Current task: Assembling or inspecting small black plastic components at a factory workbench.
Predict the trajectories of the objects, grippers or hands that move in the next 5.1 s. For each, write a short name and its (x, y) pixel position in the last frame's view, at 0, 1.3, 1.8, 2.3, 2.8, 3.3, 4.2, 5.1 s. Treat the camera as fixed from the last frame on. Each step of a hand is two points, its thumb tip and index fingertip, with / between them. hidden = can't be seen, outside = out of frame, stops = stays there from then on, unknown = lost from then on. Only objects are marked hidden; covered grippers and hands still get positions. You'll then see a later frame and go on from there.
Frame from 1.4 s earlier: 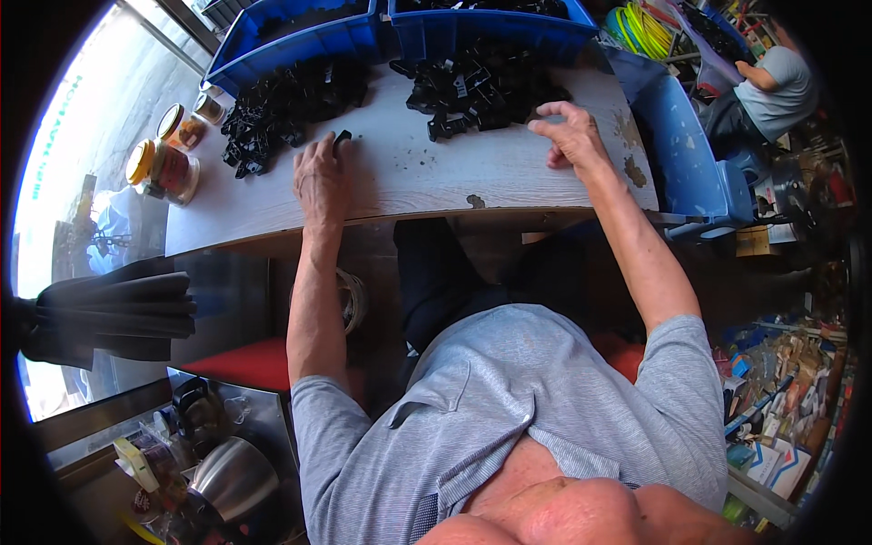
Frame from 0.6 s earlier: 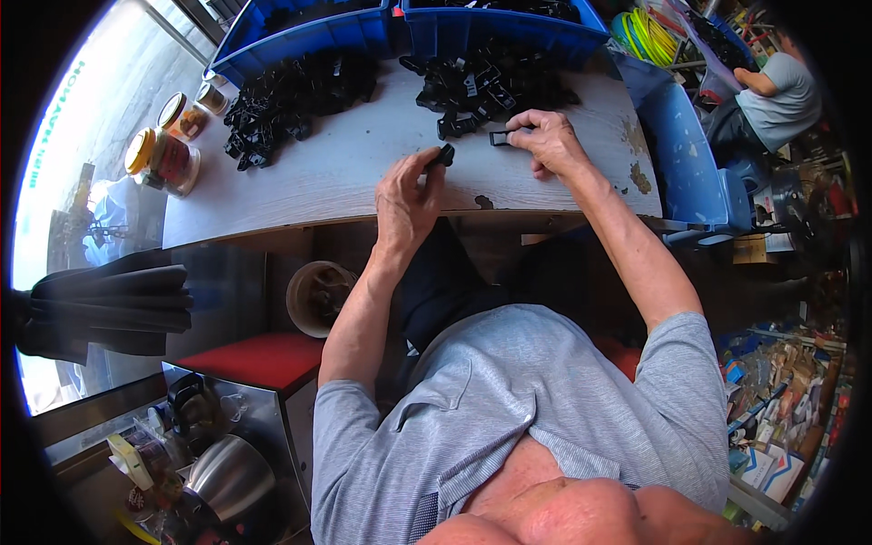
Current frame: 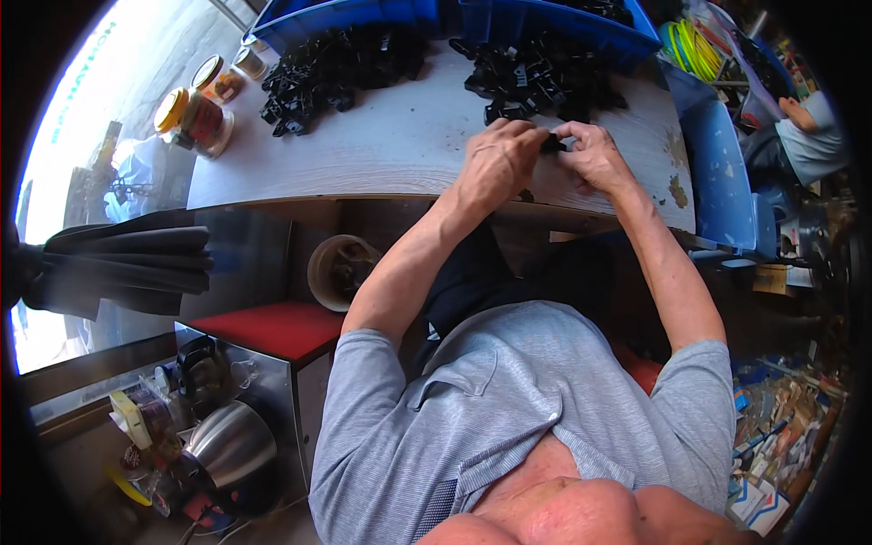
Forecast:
black rectangular plastic housing: (557, 144) (590, 131) hidden hidden hidden hidden hidden hidden
small black plastic insert: hidden hidden (400, 117) (437, 127) (449, 129) (517, 122) hidden hidden
black rectangular plastic housing: hidden hidden (572, 118) (569, 117) (572, 124) (523, 132) (512, 154) hidden
small black plastic insert: hidden hidden hidden (396, 114) (396, 114) (396, 114) (396, 114) (416, 102)
left hand: (531, 146)/(544, 127) (357, 100)/(347, 98) (395, 125)/(390, 118) (432, 136)/(424, 123) (445, 141)/(435, 132) (511, 130)/(511, 116) (486, 175)/(504, 152) (405, 109)/(407, 102)
right hand: (553, 158)/(551, 140) (591, 140)/(596, 133) (646, 129)/(650, 126) (573, 120)/(579, 121) (575, 129)/(579, 130) (522, 146)/(524, 147) (513, 166)/(509, 146) (619, 121)/(624, 121)

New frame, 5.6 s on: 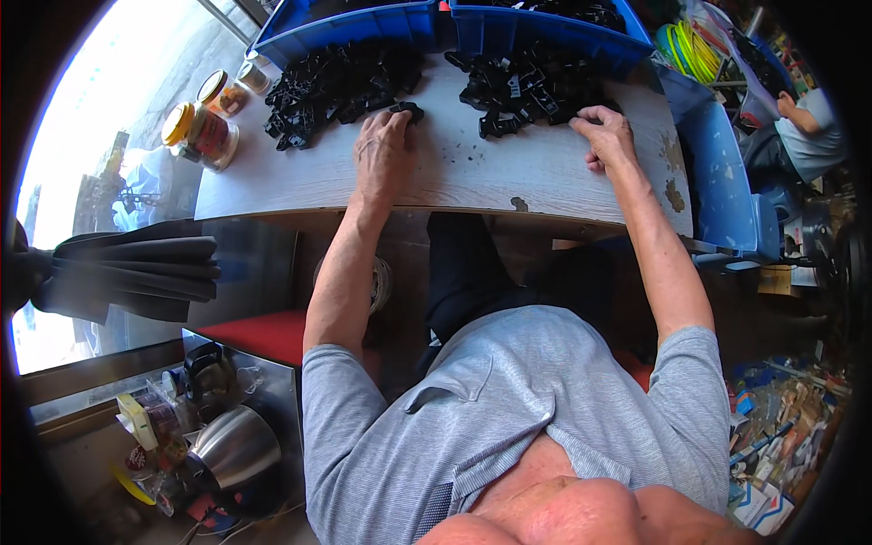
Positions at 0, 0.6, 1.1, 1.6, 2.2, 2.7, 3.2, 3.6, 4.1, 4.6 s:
small black plastic insert: (414, 116) (451, 149) (445, 129) (445, 122) (449, 130) (503, 144) hidden hidden hidden hidden
black rectangular plastic housing: hidden hidden hidden (539, 126) (544, 130) (537, 150) (546, 156) (549, 157) (580, 142) hidden
left hand: (414, 128)/(408, 112) (446, 156)/(449, 141) (438, 136)/(438, 119) (439, 127)/(434, 119) (443, 141)/(443, 120) (496, 154)/(500, 133) (526, 166)/(548, 146) (521, 186)/(545, 147) (475, 134)/(471, 111) (494, 106)/(492, 93)
right hand: (573, 120)/(578, 117) (560, 124)/(564, 110) (555, 120)/(561, 121) (545, 121)/(547, 127) (537, 130)/(542, 135) (547, 160)/(552, 147) (554, 167)/(546, 151) (552, 168)/(544, 151) (581, 153)/(588, 145) (670, 142)/(675, 143)

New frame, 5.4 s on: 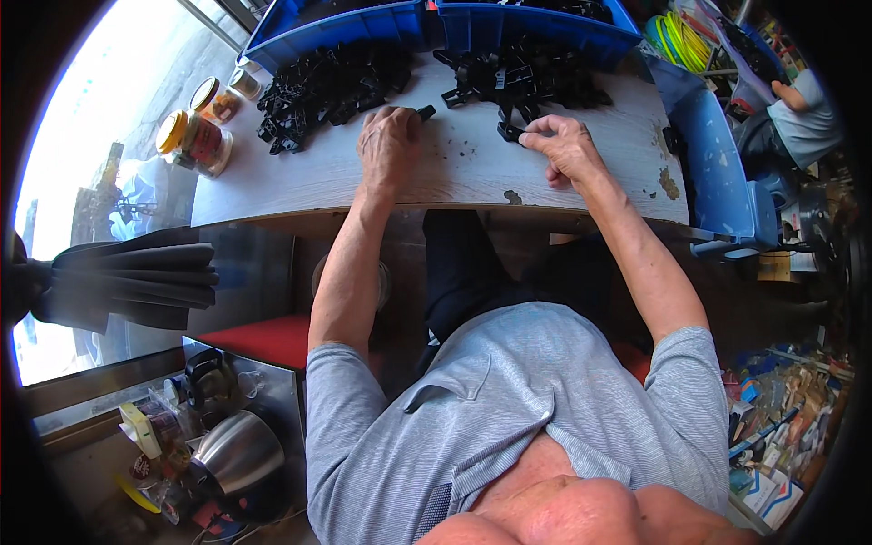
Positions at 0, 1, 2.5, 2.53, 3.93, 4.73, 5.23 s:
small black plastic insert: (424, 113) (495, 133) hidden hidden hidden hidden hidden
black rectangular plastic housing: (511, 132) (506, 143) (499, 149) (506, 149) hidden hidden hidden
black rectangular plastic housing: hidden hidden hidden hidden (553, 114) (533, 128) (529, 140)
left hand: (416, 118)/(410, 111) (489, 143)/(492, 127) (393, 129)/(385, 106) (372, 119)/(362, 99) (454, 141)/(443, 120) (543, 158)/(538, 145) (517, 159)/(519, 140)
right hand: (522, 135)/(529, 135) (499, 152)/(499, 154) (502, 162)/(507, 148) (507, 162)/(513, 147) (546, 104)/(555, 108) (537, 118)/(541, 133) (552, 104)/(556, 120)

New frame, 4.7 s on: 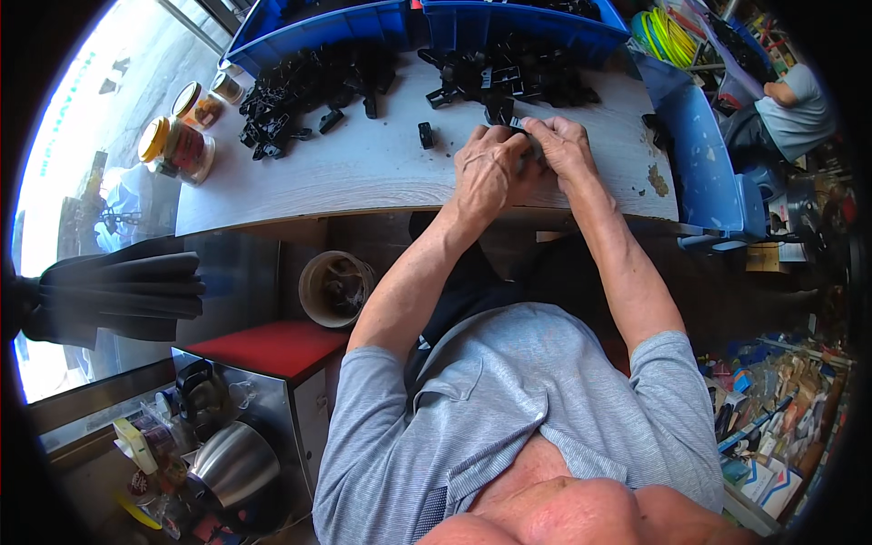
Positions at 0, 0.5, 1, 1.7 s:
black rectangular plastic housing: (519, 127) (516, 139) (498, 138) (498, 138)
left hand: (530, 157)/(525, 144) (504, 158)/(506, 139) (407, 145)/(428, 120) (435, 134)/(437, 117)
right hand: (523, 116)/(527, 131) (539, 102)/(543, 118) (508, 147)/(515, 122) (505, 153)/(507, 136)

